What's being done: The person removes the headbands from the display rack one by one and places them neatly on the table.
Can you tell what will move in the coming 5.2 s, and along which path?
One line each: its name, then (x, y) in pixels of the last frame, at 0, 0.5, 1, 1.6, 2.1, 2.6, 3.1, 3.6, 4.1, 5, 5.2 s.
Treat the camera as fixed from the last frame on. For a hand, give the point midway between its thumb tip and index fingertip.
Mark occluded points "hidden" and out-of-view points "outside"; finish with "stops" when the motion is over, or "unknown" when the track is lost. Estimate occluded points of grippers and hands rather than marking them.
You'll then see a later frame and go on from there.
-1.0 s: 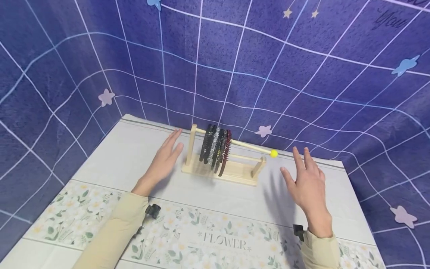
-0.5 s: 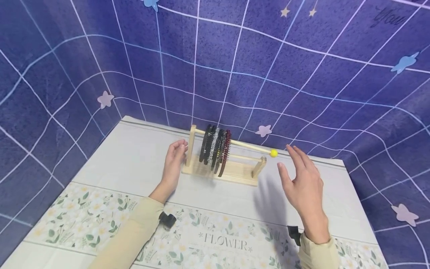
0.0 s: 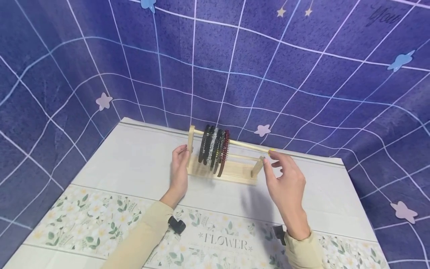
dark red toothed headband: (225, 149) (225, 149) (225, 149) (226, 148) (226, 147) (234, 140) (242, 136) (249, 133) (266, 133) (288, 138) (291, 140)
right hand: (263, 156) (246, 157) (230, 157) (219, 153) (220, 154) (228, 150) (236, 145) (243, 144) (259, 143) (281, 147) (284, 149)

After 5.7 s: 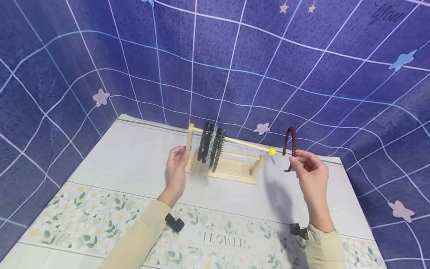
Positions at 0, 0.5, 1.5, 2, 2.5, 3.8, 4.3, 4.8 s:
dark red toothed headband: (294, 143) (289, 149) (281, 170) (277, 184) (275, 188) stops
right hand: (288, 155) (289, 165) (290, 179) (287, 187) (283, 188) (285, 185) (298, 174) (294, 166)

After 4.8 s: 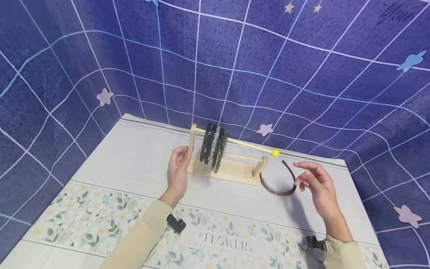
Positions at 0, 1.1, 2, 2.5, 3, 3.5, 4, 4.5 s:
black toothed headband: (222, 149) (222, 149) (222, 149) (222, 149) (222, 147) (224, 147) (229, 145) (237, 138)
right hand: (298, 168) (262, 164) (228, 164) (219, 156) (216, 152) (216, 154) (223, 153) (229, 149)

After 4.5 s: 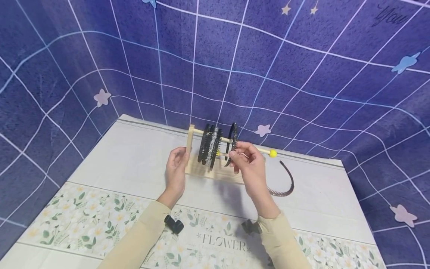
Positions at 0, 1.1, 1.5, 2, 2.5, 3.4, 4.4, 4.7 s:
black toothed headband: (234, 138) (245, 134) (251, 133) (265, 133) (275, 134) (289, 139) (297, 155) (300, 158)
right hand: (227, 150) (236, 146) (242, 146) (256, 145) (265, 146) (281, 153) (290, 169) (293, 172)

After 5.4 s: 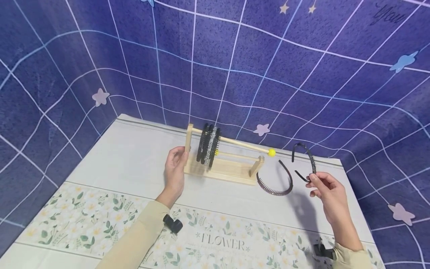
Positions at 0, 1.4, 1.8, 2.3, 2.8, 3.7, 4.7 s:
black toothed headband: (311, 158) (313, 193) (313, 198) (311, 200) (312, 200) (317, 199) (317, 199)
right hand: (306, 176) (317, 198) (320, 200) (319, 202) (317, 201) (319, 198) (304, 181)

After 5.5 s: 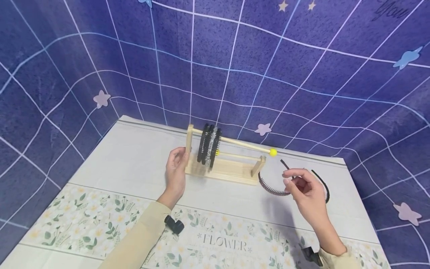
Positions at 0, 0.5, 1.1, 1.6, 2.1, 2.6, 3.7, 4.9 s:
black toothed headband: (215, 148) (215, 148) (215, 148) (215, 148) (215, 148) (216, 145) (228, 139) (244, 135)
right hand: (280, 178) (262, 175) (238, 172) (220, 164) (212, 155) (209, 154) (222, 151) (237, 147)

